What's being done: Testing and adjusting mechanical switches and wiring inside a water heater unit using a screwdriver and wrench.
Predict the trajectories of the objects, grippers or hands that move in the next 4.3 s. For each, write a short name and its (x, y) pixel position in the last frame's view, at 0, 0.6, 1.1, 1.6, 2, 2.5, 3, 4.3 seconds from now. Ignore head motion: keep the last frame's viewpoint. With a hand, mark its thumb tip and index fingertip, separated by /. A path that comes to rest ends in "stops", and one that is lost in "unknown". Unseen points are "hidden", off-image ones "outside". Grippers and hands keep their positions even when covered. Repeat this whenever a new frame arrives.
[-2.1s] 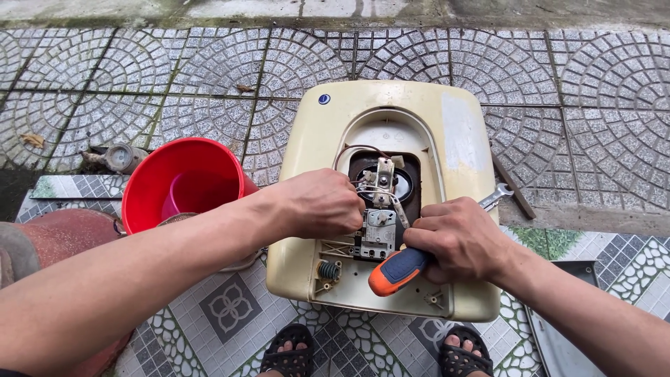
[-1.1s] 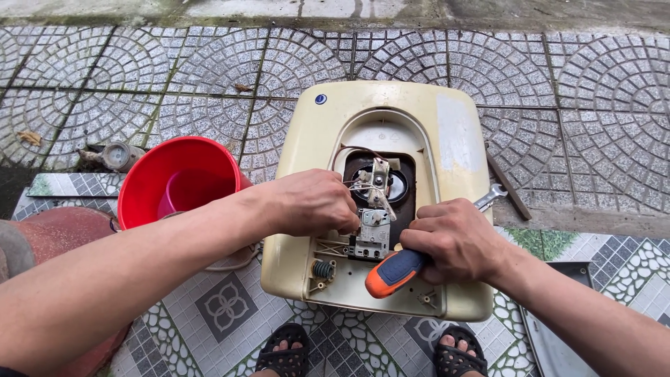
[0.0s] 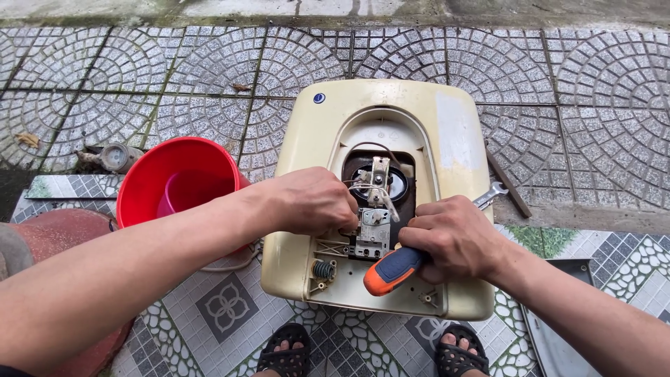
orange and dark blue screwdriver: (400, 267) (398, 264) (403, 262) (406, 270) (422, 268) (417, 253) (408, 255) (422, 244)
silver combination wrench: (478, 203) (477, 202) (483, 204) (491, 214) (503, 213) (497, 203) (492, 207) (497, 201)
brown and white heater wires: (361, 179) (362, 183) (366, 184) (368, 192) (367, 187) (364, 182) (362, 183) (356, 178)
left hand: (339, 214)/(328, 225) (344, 219)/(339, 225) (357, 223)/(360, 219) (363, 239)/(378, 243) (361, 226)/(373, 228) (372, 229)/(384, 231) (364, 229)/(389, 232) (362, 236)/(396, 238)
right hand: (417, 256)/(417, 250) (415, 253)/(412, 246) (418, 247)/(409, 242) (422, 253)/(418, 251) (415, 246)/(432, 252) (425, 239)/(423, 241) (425, 242)/(416, 241) (414, 235)/(424, 237)

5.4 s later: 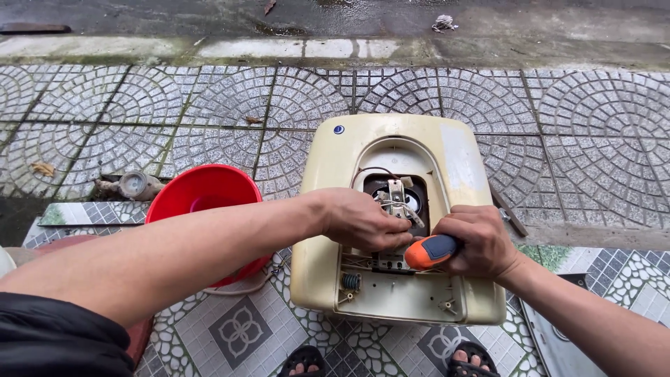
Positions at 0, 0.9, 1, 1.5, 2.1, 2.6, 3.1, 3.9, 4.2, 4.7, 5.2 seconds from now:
orange and dark blue screwdriver: (435, 249) (436, 248) (437, 248) (443, 250) (399, 283) (305, 160) (353, 198) (378, 190) (437, 157) (434, 185) (441, 185)
silver combination wrench: hidden hidden hidden hidden (463, 220) (434, 209) (427, 199) hidden hidden hidden hidden
brown and white heater wires: (377, 197) (383, 195) (384, 195) (367, 200) (367, 200) (367, 200) (367, 200) hidden hidden (369, 193) (370, 175)
left hand: (382, 240)/(411, 244) (384, 239)/(414, 245) (386, 241)/(415, 247) (371, 220)/(402, 222) (360, 293)/(361, 254) (292, 184)/(307, 195) (336, 225)/(339, 225) (353, 233)/(358, 219) (377, 191)/(390, 200) (393, 237)/(391, 230) (413, 218)/(416, 217)
right hand: (427, 245)/(442, 243) (428, 243)/(441, 243) (428, 242)/(444, 241) (427, 233)/(445, 241) (406, 258)/(420, 263) (373, 295)/(363, 248) (375, 298)/(358, 248) (382, 234)/(383, 219) (423, 189)/(427, 204) (426, 192)/(447, 210) (426, 194)/(451, 212)

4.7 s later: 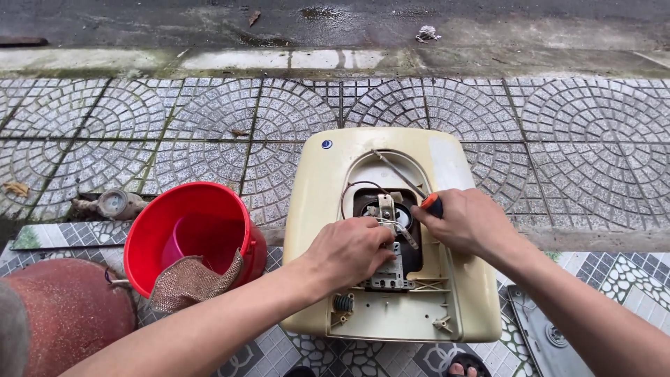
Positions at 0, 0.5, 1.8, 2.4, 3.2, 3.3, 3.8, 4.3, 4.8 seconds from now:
brown and white heater wires: (361, 208) (362, 191) (357, 218) (359, 220) (371, 212) (372, 215) (371, 216) (364, 248) (366, 256)
left hand: (388, 253)/(385, 246) (407, 233)/(410, 233) (375, 273)/(381, 275) (386, 276)/(370, 284) (388, 223)/(377, 207) (384, 220)/(377, 214) (386, 221)/(380, 215) (384, 201)/(381, 211) (392, 198)/(396, 203)

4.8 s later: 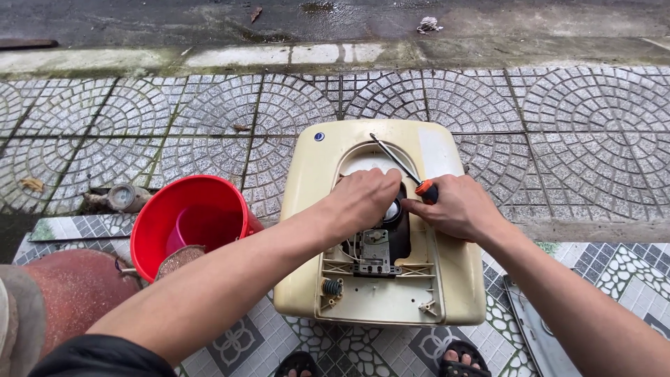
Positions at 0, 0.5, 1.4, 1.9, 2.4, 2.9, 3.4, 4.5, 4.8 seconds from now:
orange and dark blue screwdriver: (422, 184) (422, 185) (540, 105) (403, 183) (389, 190) stops
silver combination wrench: hidden hidden (392, 169) (376, 186) (367, 196) (368, 197) (372, 190) (383, 200) (368, 187)
left hand: (378, 187)/(382, 192) (382, 187)/(386, 190) (411, 180)/(394, 189) (387, 190)/(381, 186) (379, 202)/(376, 195) (381, 203)/(377, 195) (378, 197)/(381, 196) (383, 197)/(382, 198) (378, 198)/(372, 194)
right hand: (399, 199)/(436, 211) (397, 201)/(433, 215) (520, 87)/(505, 138) (391, 217)/(398, 204) (382, 220)/(391, 203) stops

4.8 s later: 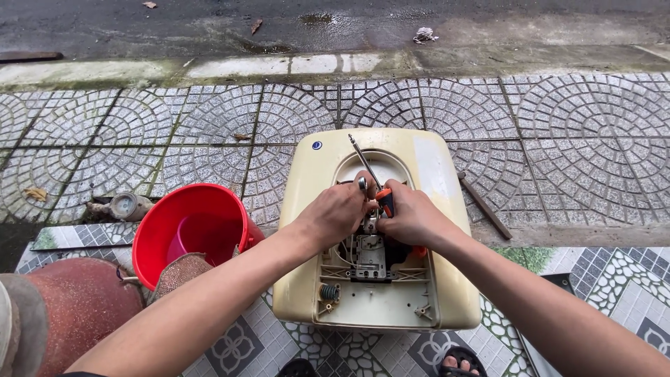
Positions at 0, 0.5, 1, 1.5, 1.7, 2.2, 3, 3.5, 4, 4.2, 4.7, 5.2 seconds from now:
silver combination wrench: (364, 193) (369, 193) (350, 183) (352, 188) (354, 186) (354, 185) (365, 193) (374, 201) (366, 195) (369, 195) (366, 201) (376, 202)
left hand: (374, 204)/(369, 199) (378, 203)/(374, 195) (370, 191)/(358, 185) (357, 204)/(367, 208) (360, 202)/(369, 210) (365, 201)/(373, 204) (385, 198)/(372, 190) (383, 207)/(377, 197) (378, 202)/(371, 194) (380, 204)/(377, 195) (379, 207)/(369, 197) (379, 204)/(379, 200)

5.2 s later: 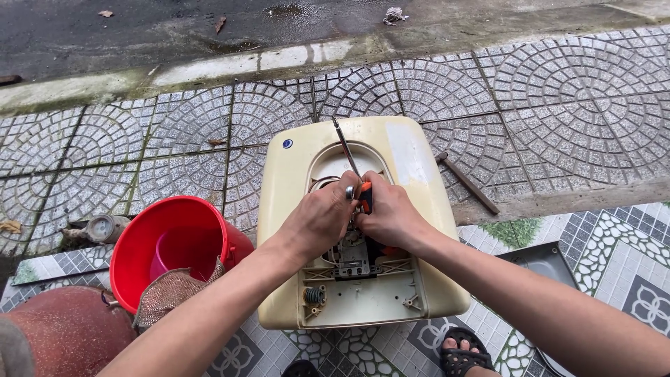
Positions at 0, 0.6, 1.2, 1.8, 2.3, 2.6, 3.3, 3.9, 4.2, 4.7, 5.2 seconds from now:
orange and dark blue screwdriver: (363, 184) (361, 187) (361, 187) (360, 188) (360, 188) (359, 188) (359, 188) (360, 188) (362, 187) (402, 174) (397, 175)
silver combination wrench: (350, 198) (339, 202) (343, 204) (336, 200) (339, 200) (328, 204) (342, 216) (341, 208) (301, 191) (282, 206) (243, 247)
left hand: (353, 199)/(352, 196) (350, 204)/(339, 197) (354, 205)/(347, 198) (347, 206)/(338, 197) (352, 204)/(345, 199) (344, 205)/(334, 200) (347, 213)/(344, 210) (345, 208)/(346, 204) (325, 189)/(306, 188) (301, 202)/(283, 202) (243, 223)/(250, 236)
right hand: (358, 214)/(360, 197) (359, 214)/(361, 195) (355, 214)/(359, 196) (358, 214)/(360, 195) (358, 215)/(358, 195) (358, 216)/(359, 196) (354, 214)/(360, 195) (356, 215)/(359, 197) (357, 220)/(357, 199) (377, 189)/(387, 183) (376, 190)/(384, 185)

